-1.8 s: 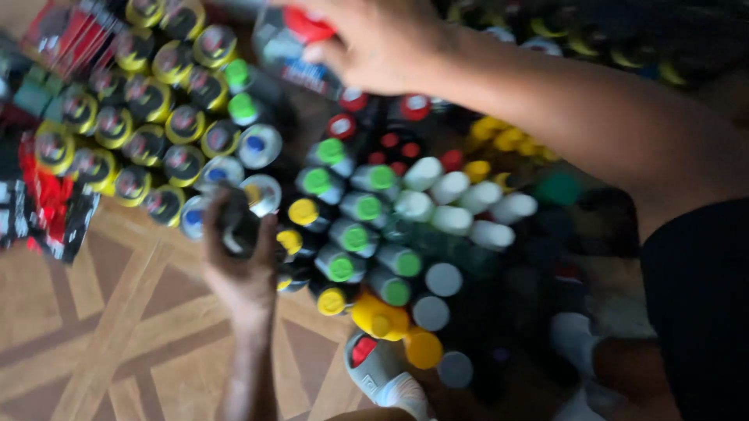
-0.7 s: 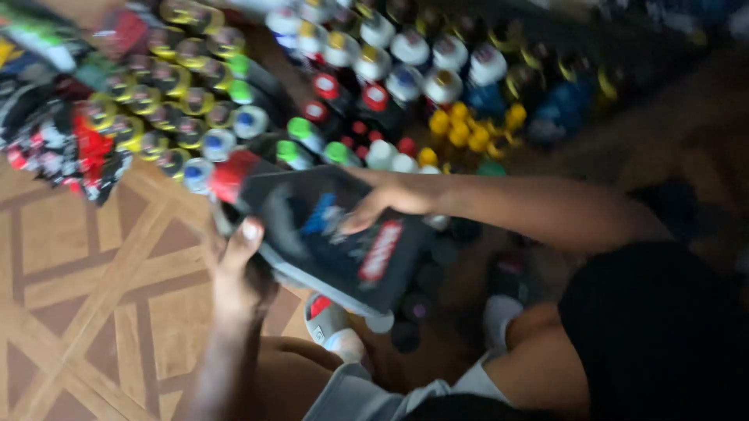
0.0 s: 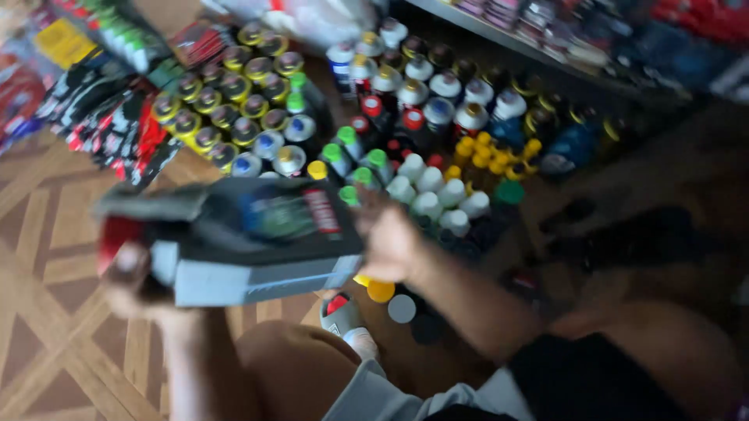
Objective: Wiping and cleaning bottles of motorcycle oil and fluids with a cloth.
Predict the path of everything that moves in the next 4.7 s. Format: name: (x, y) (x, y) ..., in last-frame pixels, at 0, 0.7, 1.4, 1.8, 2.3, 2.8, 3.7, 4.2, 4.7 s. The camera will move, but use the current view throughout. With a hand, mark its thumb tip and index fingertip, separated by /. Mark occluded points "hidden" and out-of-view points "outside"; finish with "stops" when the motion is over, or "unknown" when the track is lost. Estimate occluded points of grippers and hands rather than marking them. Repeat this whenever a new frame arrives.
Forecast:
dark grey Motul oil bottle with red cap: (240, 240) (319, 231) (338, 224) (339, 224) (334, 232) (321, 224) (324, 224) (320, 231) (383, 195)
grey cloth: (146, 208) (264, 175) (270, 160) (282, 147) (320, 170) (305, 181) (280, 200) (305, 204) (329, 207)
left hand: (124, 253)/(123, 231) (234, 198)/(258, 175) (279, 192)/(270, 171) (271, 177)/(277, 162) (262, 191)/(294, 181) (269, 190)/(306, 196) (285, 207)/(298, 220) (325, 214)/(311, 208) (359, 222)/(343, 193)
right hand: (362, 187)/(321, 211) (345, 278)/(393, 215) (395, 222)/(365, 220) (349, 259)/(403, 222) (344, 291)/(409, 255) (330, 282)/(363, 259) (336, 270)/(334, 223) (324, 279)/(354, 196) (395, 232)/(400, 197)

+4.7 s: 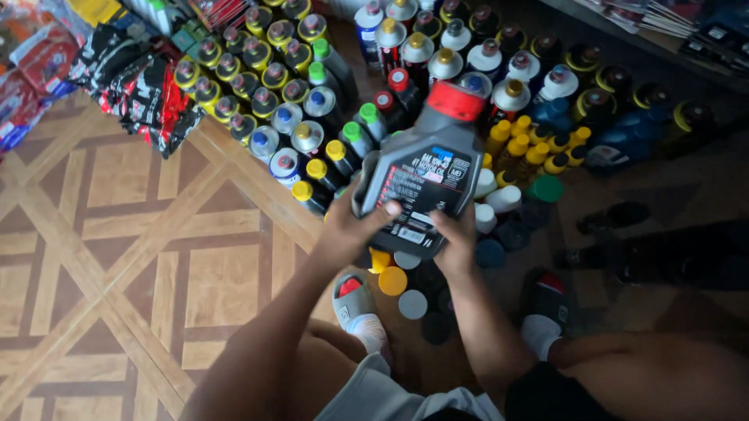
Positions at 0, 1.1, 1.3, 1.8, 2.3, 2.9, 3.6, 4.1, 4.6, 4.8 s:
dark grey Motul oil bottle with red cap: (424, 178) (472, 194) (447, 201) (435, 184) (425, 195) (416, 170) (416, 186) (433, 178) (422, 186) (414, 191)
grey cloth: (365, 187) (434, 183) (420, 162) (406, 182) (378, 155) (366, 207) (376, 206) (382, 187) (386, 268) (373, 249)
left hand: (396, 205)/(380, 173) (462, 257)/(433, 184) (471, 241)/(427, 163) (427, 257)/(397, 171) (398, 201)/(369, 154) (451, 242)/(448, 185) (451, 272)/(457, 214) (416, 255)/(390, 168) (339, 187)/(379, 183) (337, 182)/(370, 179)
right hand: (433, 218)/(442, 181) (524, 207)/(482, 173) (488, 204)/(445, 180) (471, 186)/(448, 172) (462, 199)/(437, 186) (408, 217)/(421, 191) (472, 194)/(430, 188) (511, 209)/(478, 163) (442, 200)/(443, 168) (421, 210)/(458, 163)

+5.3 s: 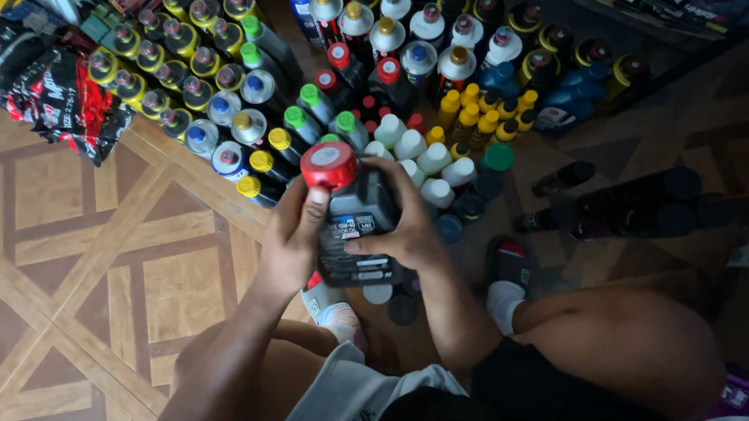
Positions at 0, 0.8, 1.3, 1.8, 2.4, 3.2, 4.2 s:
dark grey Motul oil bottle with red cap: (351, 220) (359, 209) (348, 199) (346, 172) (376, 228) (362, 177) (307, 263)
grey cloth: (317, 232) (310, 189) (299, 172) (314, 192) (332, 187) (329, 204) (226, 272)
left hand: (313, 188)/(331, 172) (342, 195)/(323, 170) (306, 184)/(299, 151) (392, 239)/(398, 187) (354, 213)/(345, 169) (394, 247)/(339, 185) (245, 285)/(263, 250)
right hand: (349, 248)/(367, 164) (369, 205)/(376, 161) (403, 192)/(341, 175) (383, 195)/(346, 178) (395, 196)/(356, 173) (394, 178)/(397, 143) (363, 245)/(342, 231)

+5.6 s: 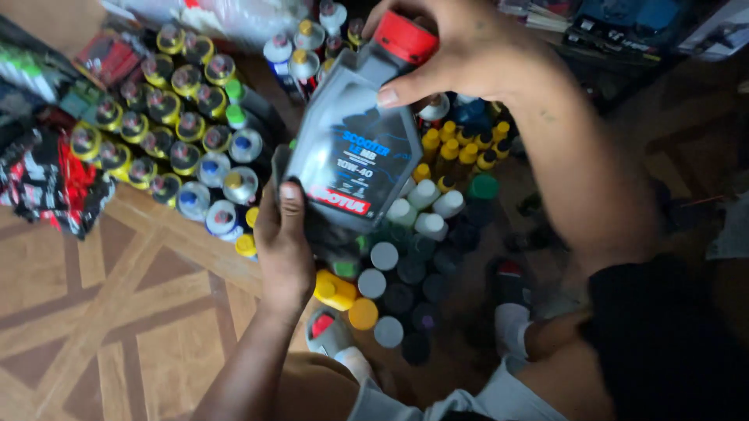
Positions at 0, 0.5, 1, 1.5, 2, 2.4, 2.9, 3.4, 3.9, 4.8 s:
dark grey Motul oil bottle with red cap: (357, 134) (412, 103) (410, 122) (411, 135) (407, 141) (411, 141) (413, 139) (413, 137) (411, 135) (406, 125)
grey cloth: (316, 228) (321, 206) (318, 199) (317, 205) (322, 207) (322, 208) (324, 209) (338, 210) (395, 327) (377, 319)
left hand: (292, 186)/(304, 171) (310, 200)/(308, 181) (304, 196)/(304, 177) (301, 202)/(301, 183) (309, 207)/(310, 189) (311, 208)/(313, 190) (313, 209)/(315, 188) (327, 216)/(329, 193) (389, 326)/(411, 297) unknown
right hand: (386, 105)/(369, 37) (411, 104)/(412, 60) (403, 119)/(410, 84) (403, 142)/(409, 109) (409, 151)/(405, 120) (429, 133)/(406, 110) (452, 145)/(445, 142) (407, 147)/(419, 122) (421, 146)/(416, 117) unknown

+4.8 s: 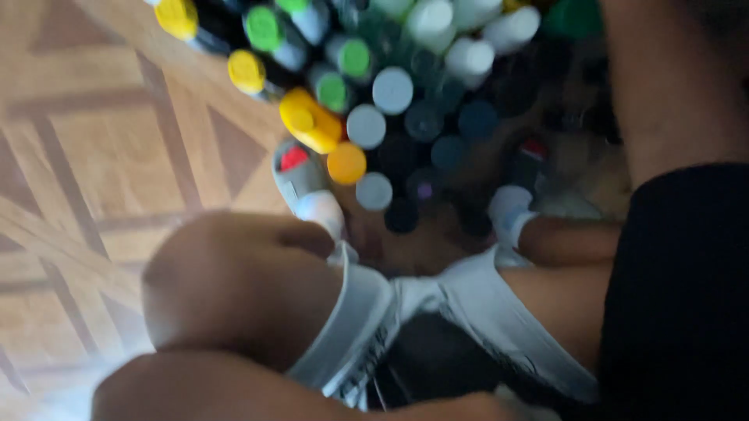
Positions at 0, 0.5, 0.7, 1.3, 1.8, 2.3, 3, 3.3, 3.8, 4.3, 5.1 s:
grey cloth: (525, 362) (527, 373) (506, 305) (716, 63) (706, 72) outside outside outside (564, 24) (642, 212) (596, 201)
small yellow bottle with yellow cap: hidden outside outside (678, 221) (619, 117) (617, 143) (670, 104) (619, 71) (625, 47) (618, 180) (581, 175)

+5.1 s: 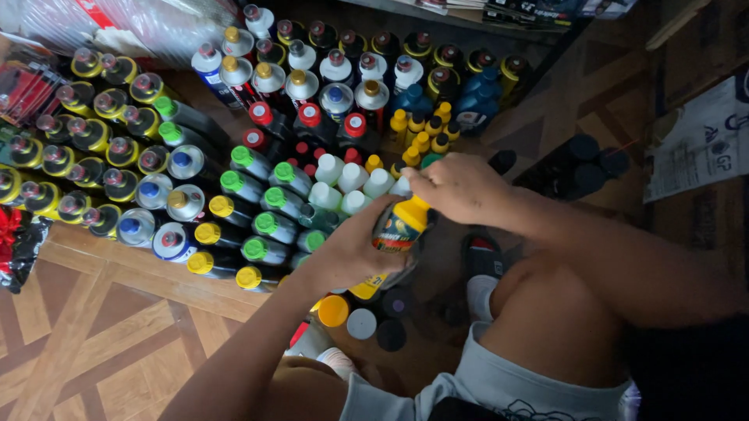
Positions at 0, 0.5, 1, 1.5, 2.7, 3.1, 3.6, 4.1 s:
grey cloth: (396, 251) (365, 191) (418, 270) (334, 177) (344, 144) (368, 125) (376, 135) (389, 136)
small yellow bottle with yellow cap: (392, 240) (398, 212) (387, 253) (394, 196) (348, 116) (372, 105) (387, 122) hidden
left hand: (410, 264)/(408, 201) (386, 232)/(383, 191) (414, 260)/(415, 244) (367, 207)/(367, 176) (360, 134)/(342, 100) (379, 119)/(369, 98) (379, 124)/(384, 111) (380, 132)/(380, 131)
right hand: (407, 177)/(441, 199) (394, 181)/(417, 208) (400, 183)/(413, 189) (404, 163)/(417, 189) (386, 122)/(387, 115) (406, 153)/(393, 142) (427, 149)/(426, 139) (438, 140)/(439, 133)

